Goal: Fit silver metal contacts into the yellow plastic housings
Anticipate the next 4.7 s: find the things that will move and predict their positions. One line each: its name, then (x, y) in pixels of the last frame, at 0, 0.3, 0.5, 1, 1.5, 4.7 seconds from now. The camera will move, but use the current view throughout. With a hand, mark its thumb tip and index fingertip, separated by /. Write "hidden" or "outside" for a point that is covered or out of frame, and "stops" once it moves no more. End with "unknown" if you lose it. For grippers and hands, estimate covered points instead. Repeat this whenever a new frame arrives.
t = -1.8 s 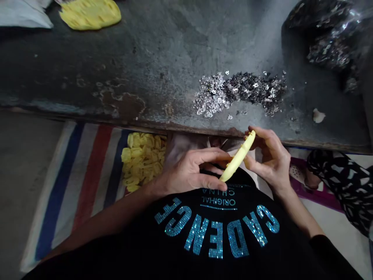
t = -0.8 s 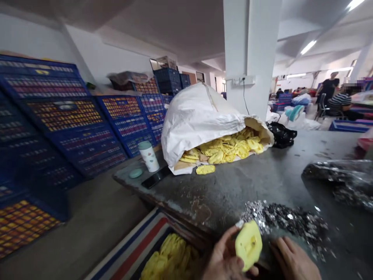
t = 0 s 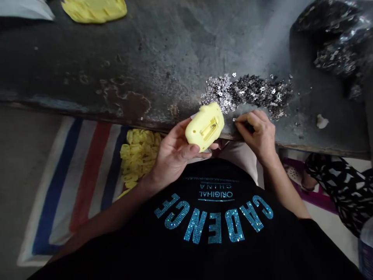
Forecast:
yellow plastic housing: (205, 127) (217, 135) (221, 142) (227, 153) (223, 151) hidden
small silver metal contact: (234, 120) (239, 129) (238, 134) (239, 147) (234, 148) hidden
left hand: (200, 146)/(198, 120) (211, 148)/(212, 126) (216, 153)/(218, 130) (226, 170)/(223, 138) (224, 169)/(219, 137) (177, 103)/(178, 96)
right hand: (239, 121)/(236, 125) (239, 130)/(241, 129) (239, 136)/(237, 134) (237, 151)/(247, 139) (239, 147)/(248, 144) outside

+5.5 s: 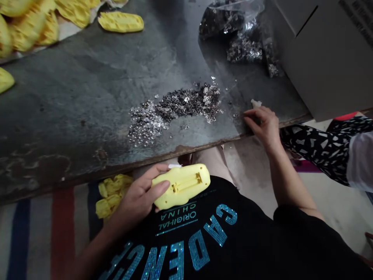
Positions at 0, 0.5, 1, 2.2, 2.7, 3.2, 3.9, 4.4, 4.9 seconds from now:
yellow plastic housing: (153, 116) (173, 170) (173, 175) (171, 178) (183, 179) (197, 198) (164, 189) (141, 181) (132, 185)
small silver metal contact: hidden (230, 119) (194, 155) (191, 157) hidden hidden hidden hidden hidden
right hand: (246, 117)/(244, 115) (232, 123)/(232, 124) (201, 160)/(194, 162) (206, 159)/(189, 161) (192, 167)/(193, 154) (205, 174)/(201, 160) (171, 199)/(162, 169) (180, 141)/(176, 142) (175, 141)/(175, 144)

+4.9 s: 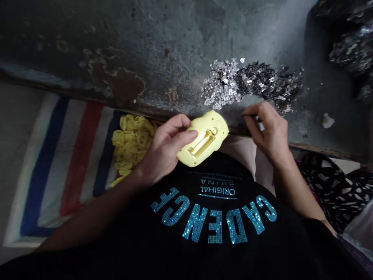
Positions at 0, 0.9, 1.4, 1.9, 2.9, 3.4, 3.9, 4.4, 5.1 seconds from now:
yellow plastic housing: (203, 138) (226, 158) (228, 155) (229, 156) (227, 151) (239, 148) (260, 164) (238, 143) (228, 134)
small silver metal contact: (242, 114) (241, 153) (239, 149) (239, 149) hidden hidden hidden hidden hidden
left hand: (205, 132)/(189, 135) (228, 143)/(217, 149) (231, 140)/(220, 147) (233, 141)/(220, 148) (228, 139)/(214, 145) (247, 167)/(236, 156) (249, 204)/(267, 155) (227, 156)/(224, 137) (219, 137)/(210, 128)
right hand: (247, 117)/(242, 120) (241, 165)/(251, 147) (234, 159)/(247, 139) (236, 154)/(245, 140) (240, 147)/(247, 135) (238, 153)/(246, 125) (260, 162)/(285, 139) (264, 126)/(264, 115) (260, 115)/(258, 115)

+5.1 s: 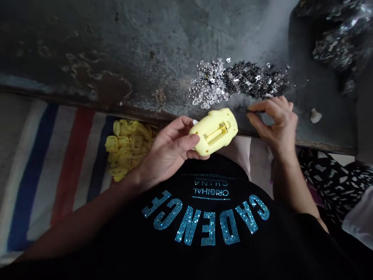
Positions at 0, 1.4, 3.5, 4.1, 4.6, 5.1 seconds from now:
yellow plastic housing: (214, 132) (228, 136) hidden hidden hidden hidden
yellow plastic housing: hidden hidden (180, 110) (212, 143) (217, 145) (221, 146)
small silver metal contact: (247, 110) (238, 139) hidden hidden hidden hidden
left hand: (203, 136)/(196, 128) (231, 171)/(218, 150) (174, 128)/(177, 103) (208, 138)/(205, 131) (215, 137)/(212, 136) (219, 136)/(217, 133)
right hand: (246, 113)/(246, 113) (236, 144)/(239, 113) (206, 119)/(205, 110) (303, 115)/(298, 112) (289, 131)/(285, 131) (260, 115)/(255, 115)

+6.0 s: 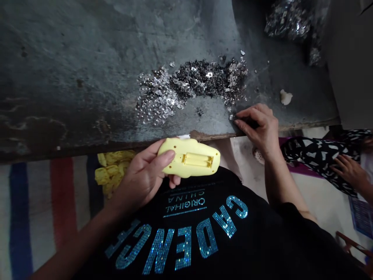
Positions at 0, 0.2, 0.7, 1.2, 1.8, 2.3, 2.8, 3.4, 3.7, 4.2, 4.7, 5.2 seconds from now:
yellow plastic housing: (189, 158) (188, 158) (187, 158) (188, 157) (187, 158) (184, 158) (184, 159) (182, 157) (176, 158) (169, 167) (169, 170) (168, 166)
small silver metal contact: hidden hidden hidden hidden hidden (221, 123) (224, 125) (225, 123) (205, 144) (200, 144) (199, 146) (183, 150)
left hand: (177, 151)/(184, 144) (176, 151)/(183, 146) (175, 153)/(183, 144) (178, 151)/(185, 142) (177, 152)/(184, 145) (173, 153)/(182, 145) (173, 153)/(181, 145) (176, 153)/(170, 148) (170, 157)/(161, 151) (167, 171)/(156, 163) (171, 175)/(157, 168) (165, 171)/(156, 164)
right hand: (236, 119)/(236, 119) (237, 118)/(236, 121) (235, 115)/(234, 118) (231, 122)/(232, 122) (224, 122)/(223, 121) (222, 125)/(224, 125) (230, 127)/(225, 127) (228, 129)/(227, 129) (211, 149)/(207, 150) (209, 150)/(198, 153) (208, 152)/(195, 154) (210, 151)/(195, 153)

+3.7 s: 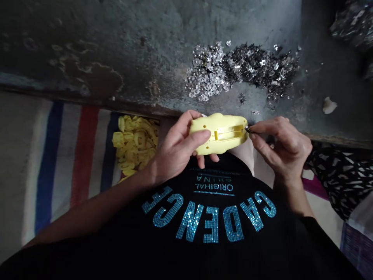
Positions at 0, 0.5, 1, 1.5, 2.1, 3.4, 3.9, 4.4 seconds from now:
yellow plastic housing: (219, 134) (214, 140) (214, 142) (212, 139) (233, 148) (225, 153) (201, 126) (208, 124)
small silver metal contact: (247, 128) (244, 127) (241, 129) (232, 127) hidden hidden (182, 123) (194, 120)
left hand: (217, 131)/(204, 124) (215, 142)/(200, 134) (218, 147)/(200, 138) (213, 142)/(198, 134) (232, 190)/(221, 149) (210, 176)/(220, 134) (187, 128)/(190, 107) (196, 127)/(202, 105)
right hand: (250, 135)/(250, 134) (249, 135)/(243, 134) (245, 137)/(237, 135) (247, 138)/(237, 134) (242, 141)/(245, 120) (224, 171)/(232, 155) (276, 109)/(272, 110) (271, 103)/(269, 104)

